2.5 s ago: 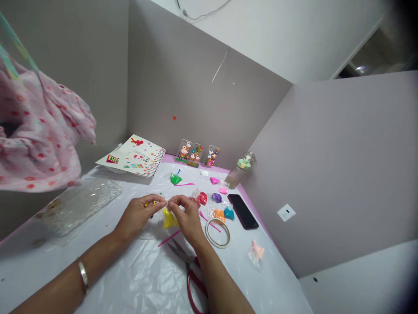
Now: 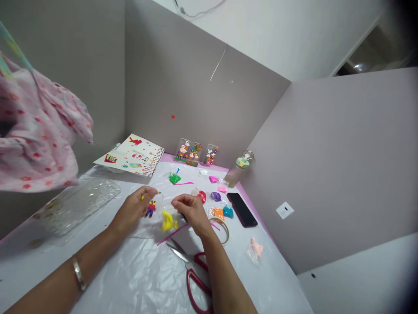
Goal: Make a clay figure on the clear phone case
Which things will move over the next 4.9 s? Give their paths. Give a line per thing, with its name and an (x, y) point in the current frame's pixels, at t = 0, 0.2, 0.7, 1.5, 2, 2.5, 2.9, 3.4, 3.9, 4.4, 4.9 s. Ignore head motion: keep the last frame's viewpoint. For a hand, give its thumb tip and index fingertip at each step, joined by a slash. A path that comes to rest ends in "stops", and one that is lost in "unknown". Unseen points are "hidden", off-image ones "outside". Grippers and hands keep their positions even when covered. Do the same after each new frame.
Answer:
plastic bag of yellow clay: (168, 221) (170, 232) (177, 200) (173, 191) stops
small yellow clay piece: (142, 197) (145, 198) (153, 200) (164, 204) (165, 206) hidden hidden hidden hidden hidden hidden
small yellow clay piece: hidden hidden hidden hidden (168, 207) (168, 207) (173, 200) (173, 199) (166, 202) (170, 201) (173, 198)
left hand: (159, 192)/(158, 196) (153, 188)/(156, 188) (152, 184)/(151, 196) (170, 202)/(168, 206) (171, 208)/(166, 212) (168, 201)/(164, 206) (163, 194)/(164, 197) (164, 195)/(160, 200) (165, 197)/(165, 198) (167, 200)/(165, 202) (157, 188)/(151, 192)
right hand: (171, 203)/(171, 206) (168, 212)/(169, 215) (190, 194)/(190, 188) (165, 204)/(162, 205) (167, 208)/(165, 212) (168, 204)/(167, 209) (172, 198)/(169, 197) (174, 196)/(175, 199) (164, 204)/(165, 206) (168, 202)/(166, 199) (173, 196)/(173, 198)

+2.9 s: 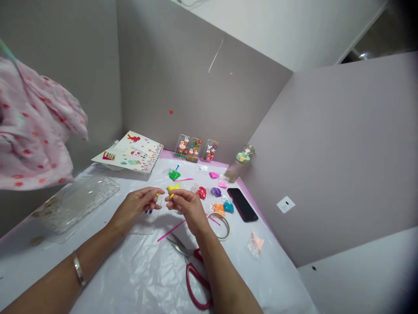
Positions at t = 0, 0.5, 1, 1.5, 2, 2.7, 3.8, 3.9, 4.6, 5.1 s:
left hand: (161, 190)/(163, 194) (163, 192)/(159, 197) (164, 194)/(164, 195) (166, 197)/(164, 198) (155, 185)/(150, 189) (156, 186)/(153, 185) (156, 186)/(155, 188) (158, 188)/(155, 187) (156, 183)/(155, 187) (150, 182)/(148, 192)
right hand: (171, 195)/(168, 193) (173, 192)/(174, 195) (162, 200)/(164, 202) (166, 199)/(165, 196) (172, 192)/(172, 194) (169, 196)/(172, 196) (170, 194)/(170, 197) (172, 192)/(169, 196) (168, 196)/(169, 198) (160, 193)/(160, 193)

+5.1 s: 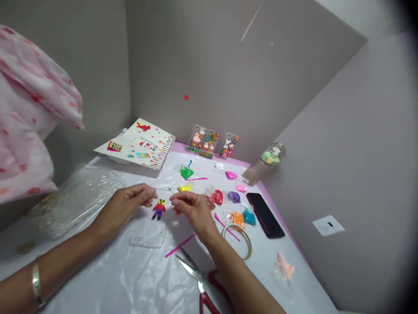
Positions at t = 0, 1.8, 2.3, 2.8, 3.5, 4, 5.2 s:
right hand: (171, 202)/(170, 200) (167, 212)/(164, 215) (167, 213)/(164, 216) (167, 215)/(163, 216) (166, 215)/(164, 214) (167, 215)/(163, 214) (169, 211)/(161, 212)

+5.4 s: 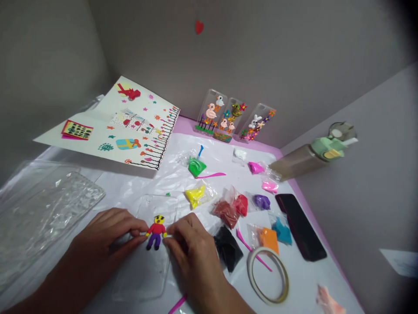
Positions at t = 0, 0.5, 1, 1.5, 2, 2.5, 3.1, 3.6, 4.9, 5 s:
clear phone case with clay figure: (150, 244) (150, 244) (152, 244) outside hidden hidden hidden hidden hidden hidden
small yellow clay piece: (147, 234) (149, 234) (149, 234) outside hidden hidden outside outside hidden outside
small yellow clay piece: (165, 235) (167, 235) (167, 235) (167, 268) (159, 304) outside outside outside outside outside
left hand: (145, 235)/(144, 234) (138, 226)/(134, 211) (139, 232)/(138, 200) unknown
right hand: (169, 239)/(164, 239) (166, 244)/(164, 236) (178, 245)/(173, 229) outside/(168, 272) outside outside unknown

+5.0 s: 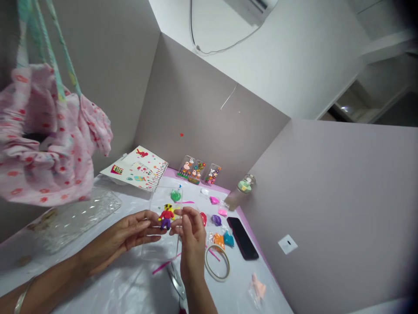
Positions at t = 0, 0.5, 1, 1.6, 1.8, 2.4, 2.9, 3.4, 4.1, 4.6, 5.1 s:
clear phone case with clay figure: (163, 224) (156, 227) (154, 226) (152, 228) (148, 227) (153, 226) (152, 220) (149, 222) (145, 224) (139, 227) (139, 228)
small yellow clay piece: (159, 219) (154, 221) (152, 221) (151, 220) (148, 222) (152, 219) (152, 214) (149, 216) (147, 217) (139, 223) (139, 223)
small yellow clay piece: (172, 220) (167, 222) (164, 222) (163, 223) (160, 224) (164, 222) (162, 217) (160, 219) (159, 218) (152, 222) (152, 222)
left hand: (153, 219)/(160, 223) (153, 218)/(159, 218) (155, 218)/(158, 221) (156, 225)/(159, 218) (155, 223)/(157, 216) (152, 213)/(158, 214) (149, 209)/(156, 210) (151, 221)/(156, 212) (149, 211)/(154, 208) (147, 208)/(150, 209) (146, 207)/(149, 209)
right hand: (183, 213)/(180, 210) (169, 220)/(167, 217) (166, 221)/(164, 219) (165, 223)/(164, 220) (161, 225)/(159, 222) (164, 222)/(163, 218) (160, 224)/(162, 220) (158, 225)/(161, 221) (157, 227)/(159, 223) (151, 232)/(153, 228) (150, 232)/(153, 227)

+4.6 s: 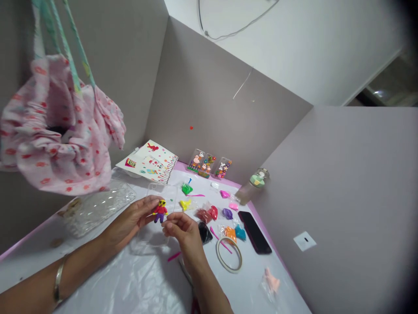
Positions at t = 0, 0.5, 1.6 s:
clear phone case with clay figure: (154, 218) (154, 218) (169, 216)
small yellow clay piece: (166, 214) (166, 214) (179, 213)
right hand: (166, 223)/(167, 219) (165, 223)/(167, 218) (182, 213)/(182, 211)

